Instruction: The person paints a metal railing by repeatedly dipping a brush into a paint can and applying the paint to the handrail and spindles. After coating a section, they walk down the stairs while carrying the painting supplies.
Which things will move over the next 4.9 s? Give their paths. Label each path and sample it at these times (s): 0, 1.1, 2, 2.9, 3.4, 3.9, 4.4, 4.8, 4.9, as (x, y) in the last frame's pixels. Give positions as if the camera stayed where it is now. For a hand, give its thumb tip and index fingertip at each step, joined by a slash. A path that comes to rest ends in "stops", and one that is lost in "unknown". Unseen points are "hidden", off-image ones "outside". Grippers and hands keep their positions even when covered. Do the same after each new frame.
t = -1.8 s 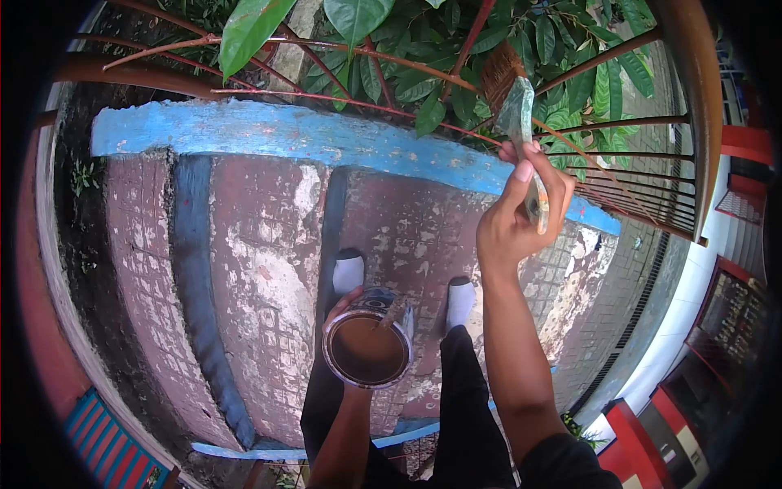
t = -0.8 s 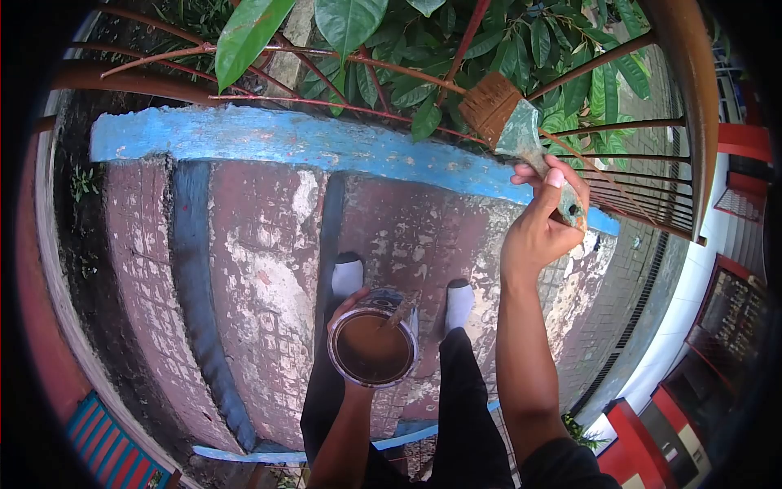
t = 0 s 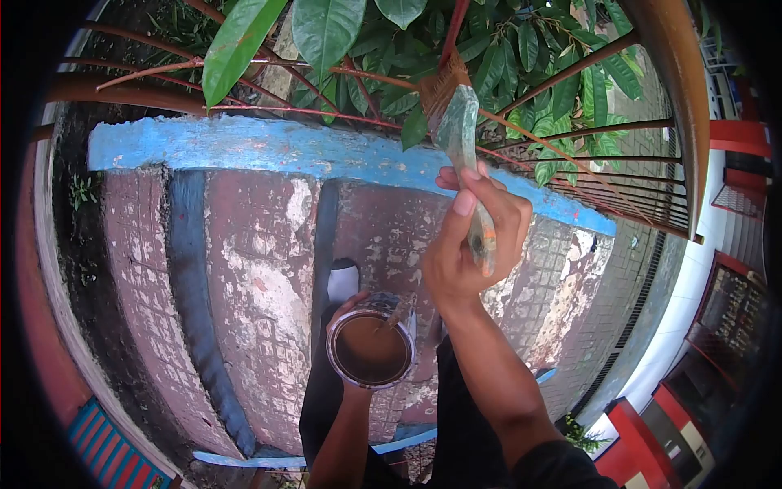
paintbrush with worn green handle: (461, 142) (424, 147) (467, 127) (442, 135) (521, 127) (501, 104) (529, 126) (441, 119) (521, 106)
left hand: (414, 352)/(354, 298) (386, 335)/(358, 305) (374, 336)/(350, 307) (403, 350)/(356, 308) (399, 350)/(353, 309) (397, 347)/(351, 308) (390, 350)/(347, 308) stops
right hand: (462, 190)/(469, 170) (436, 212)/(448, 190) (471, 214)/(484, 186) (467, 227)/(477, 195) (536, 206)/(544, 181) (492, 204)/(508, 178) (539, 210)/(555, 181) (444, 247)/(460, 210) (520, 221)/(543, 191)

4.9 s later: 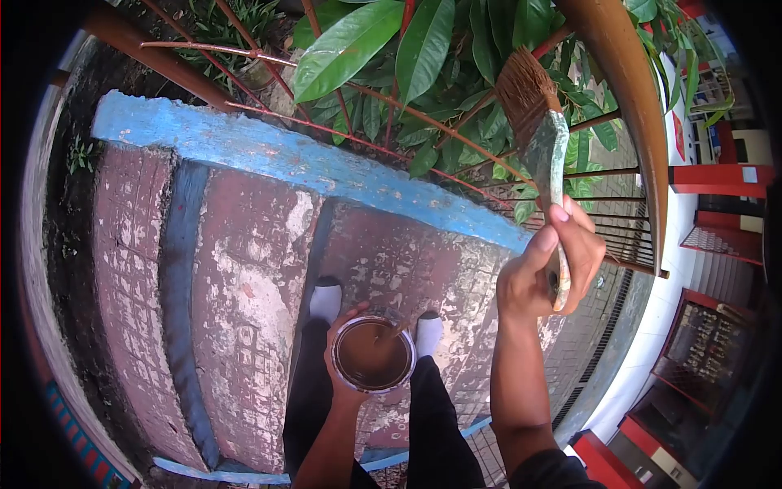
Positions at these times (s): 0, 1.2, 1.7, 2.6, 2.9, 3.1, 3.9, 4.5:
paintbrush with worn green handle: (546, 156) (561, 151) (515, 153) (560, 168) (520, 168) (564, 162) (599, 172) (558, 153)
left hand: (398, 356)/(357, 312) (399, 357)/(355, 309) (388, 352)/(346, 308) (384, 346)/(350, 308) (390, 350)/(354, 308) (389, 349)/(353, 307) (402, 354)/(353, 305) (394, 347)/(356, 306)
right hand: (538, 227)/(554, 208) (558, 231)/(574, 212) (507, 263)/(535, 233) (536, 254)/(556, 230) (520, 235)/(535, 214) (538, 253)/(555, 230) (592, 246)/(608, 223) (554, 243)/(571, 216)

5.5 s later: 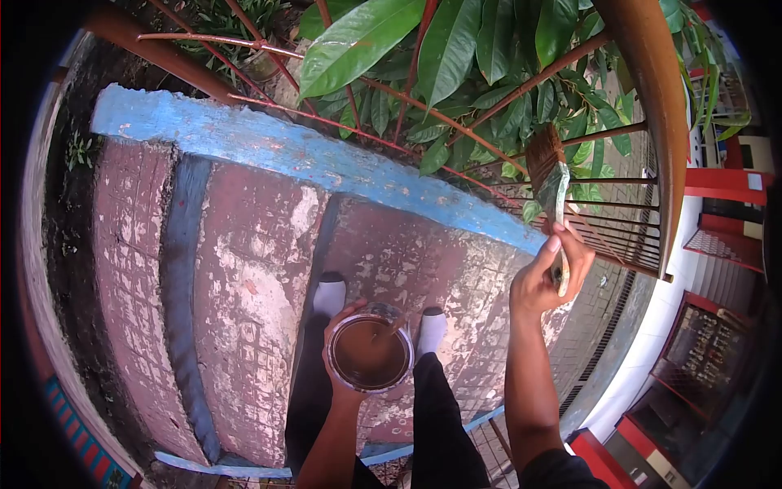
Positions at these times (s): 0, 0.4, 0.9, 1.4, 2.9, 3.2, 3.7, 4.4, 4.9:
paintbrush with worn green handle: (552, 196) (480, 174) (497, 172) (423, 153) (474, 161) (387, 142) (430, 142) (372, 150) (413, 134)
can of brown paint with stir stick: (370, 350) (376, 350) (377, 349) (346, 354) (330, 356) (328, 356) (336, 355) stops
left hand: (386, 344)/(357, 311) (387, 339)/(363, 309) (385, 336)/(362, 307) (353, 338)/(330, 313) (323, 338)/(307, 314) (336, 341)/(310, 316) (326, 340)/(311, 312) (336, 342)/(312, 312) (350, 347)/(317, 312)
right hand: (554, 232)/(556, 224) (472, 211)/(477, 201) (491, 220)/(494, 210) (415, 190)/(418, 177) (470, 199)/(479, 186) (379, 188)/(392, 171) (425, 195)/(439, 175) (367, 207)/(375, 185) (410, 204)/(423, 184)

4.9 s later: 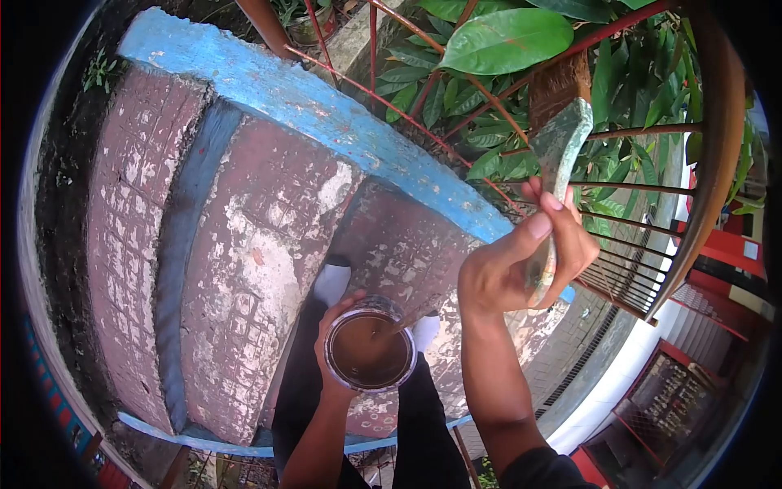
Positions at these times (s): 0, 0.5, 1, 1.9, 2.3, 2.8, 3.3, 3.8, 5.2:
paintbrush with worn green handle: (560, 153) (583, 158) (541, 141) (607, 144) (659, 170) (665, 109) (648, 124) (685, 128) (717, 128)
left hand: (381, 341)/(350, 300) (380, 340)/(345, 298) (376, 337)/(344, 299) (373, 344)/(334, 301) (378, 345)/(338, 299) (382, 344)/(346, 296) (379, 338)/(340, 293) (381, 336)/(342, 291) (393, 341)/(352, 290)
right hand: (540, 215)/(555, 200) (570, 221)/(581, 205) (519, 225)/(534, 200) (610, 239)/(626, 215) (654, 244)/(659, 227) (638, 215)/(658, 187) (643, 249)/(663, 215) (656, 248)/(676, 222) (697, 234)/(708, 206)

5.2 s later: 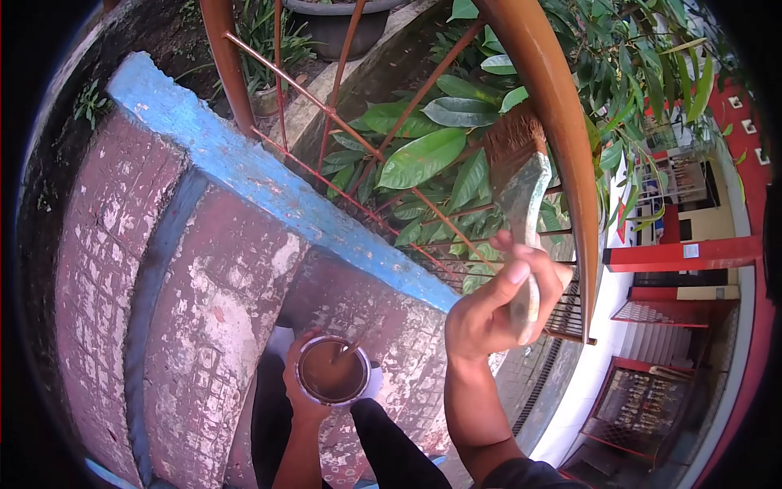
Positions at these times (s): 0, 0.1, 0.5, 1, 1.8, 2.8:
paintbrush with worn green handle: (523, 205) (530, 221) (518, 209) (464, 223) (504, 300) (586, 476)
can of brown paint with stir stick: (332, 369) (332, 369) (331, 369) (334, 377) (345, 390) outside
left hand: (348, 371)/(313, 334) (350, 370)/(313, 332) (352, 374)/(313, 335) (357, 383)/(315, 343) (374, 403)/(329, 361) outside
right hand: (509, 262)/(518, 247) (520, 277)/(526, 259) (505, 265)/(510, 251) (461, 282)/(470, 270) (484, 364)/(499, 369) (579, 485)/(586, 476)

